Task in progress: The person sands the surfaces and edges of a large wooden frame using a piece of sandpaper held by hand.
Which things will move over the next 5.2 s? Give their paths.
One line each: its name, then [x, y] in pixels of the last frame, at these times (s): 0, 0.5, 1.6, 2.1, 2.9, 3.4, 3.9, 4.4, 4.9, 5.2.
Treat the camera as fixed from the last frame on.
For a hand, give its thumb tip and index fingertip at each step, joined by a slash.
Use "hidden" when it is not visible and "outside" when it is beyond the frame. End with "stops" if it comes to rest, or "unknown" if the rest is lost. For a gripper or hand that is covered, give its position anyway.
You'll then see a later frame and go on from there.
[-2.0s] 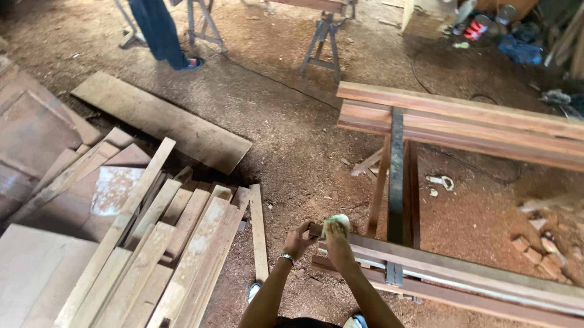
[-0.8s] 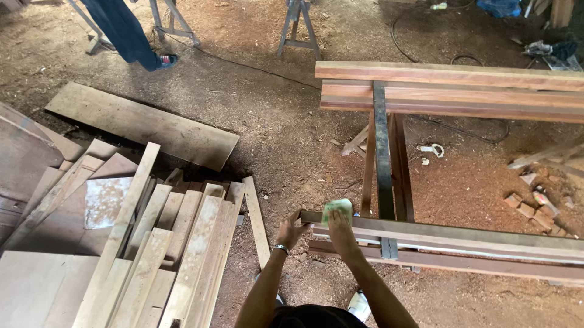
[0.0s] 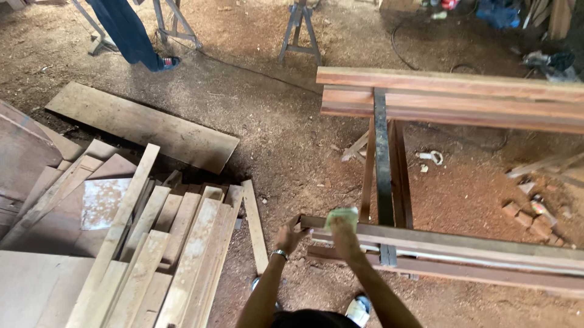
green and white sandpaper: [341, 220] [347, 194] [351, 189] [351, 195] [361, 198] [349, 201] [351, 212] [351, 194] [361, 266] [357, 231]
left hand: [309, 225]/[301, 208] [328, 205]/[327, 191] [313, 198]/[310, 180] [289, 208]/[290, 218] outside outside [362, 274]/[359, 270] [314, 290]/[313, 284] [299, 211]/[299, 200] [306, 230]/[310, 216]
right hand: [334, 219]/[329, 211] [334, 207]/[336, 194] [351, 200]/[344, 188] [350, 207]/[345, 189] [349, 217]/[346, 202] [345, 222]/[343, 209] [347, 222]/[344, 210] [344, 207]/[341, 194] [352, 263]/[348, 249] [353, 234]/[348, 220]

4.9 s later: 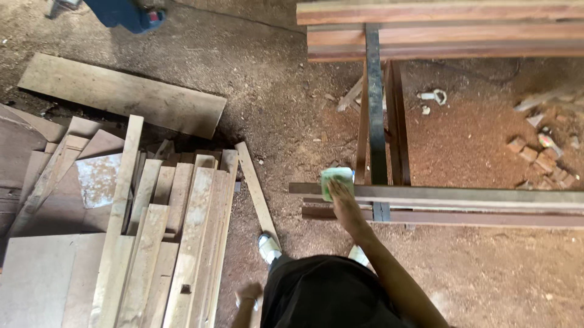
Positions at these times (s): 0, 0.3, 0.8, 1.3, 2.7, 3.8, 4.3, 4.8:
green and white sandpaper: [338, 182] [333, 146] [350, 115] [353, 120] [359, 122] [354, 106] [353, 100] [337, 98]
left hand: [267, 130]/[267, 117] [277, 151]/[280, 135] [294, 138]/[297, 110] [291, 137]/[289, 108] [282, 130]/[282, 105] [368, 125]/[369, 101] [361, 122]/[366, 101] [343, 115]/[347, 95]
right hand: [329, 180]/[324, 166] [329, 151]/[323, 135] [347, 131]/[340, 116] [350, 134]/[346, 117] [354, 129]/[351, 111] [408, 115]/[411, 103] [409, 107]/[410, 99] [406, 103]/[405, 106]

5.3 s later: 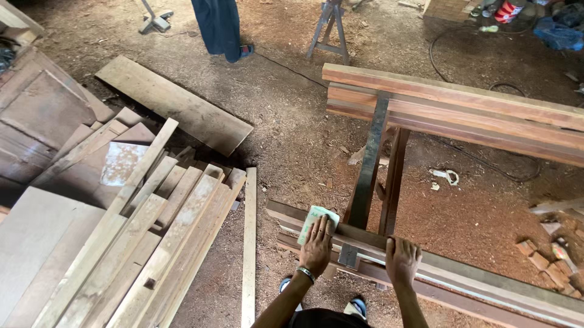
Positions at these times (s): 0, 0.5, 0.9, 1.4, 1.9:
green and white sandpaper: [318, 225] [325, 231] [325, 231] [303, 228] [303, 232]
left hand: [329, 240]/[329, 221] [348, 247]/[338, 227] [343, 248]/[335, 226] [317, 245]/[315, 225] [317, 247]/[312, 227]
right hand: [389, 241]/[393, 238] [392, 252]/[395, 243] [392, 259]/[399, 245] [390, 257]/[398, 246] [389, 253]/[397, 246]

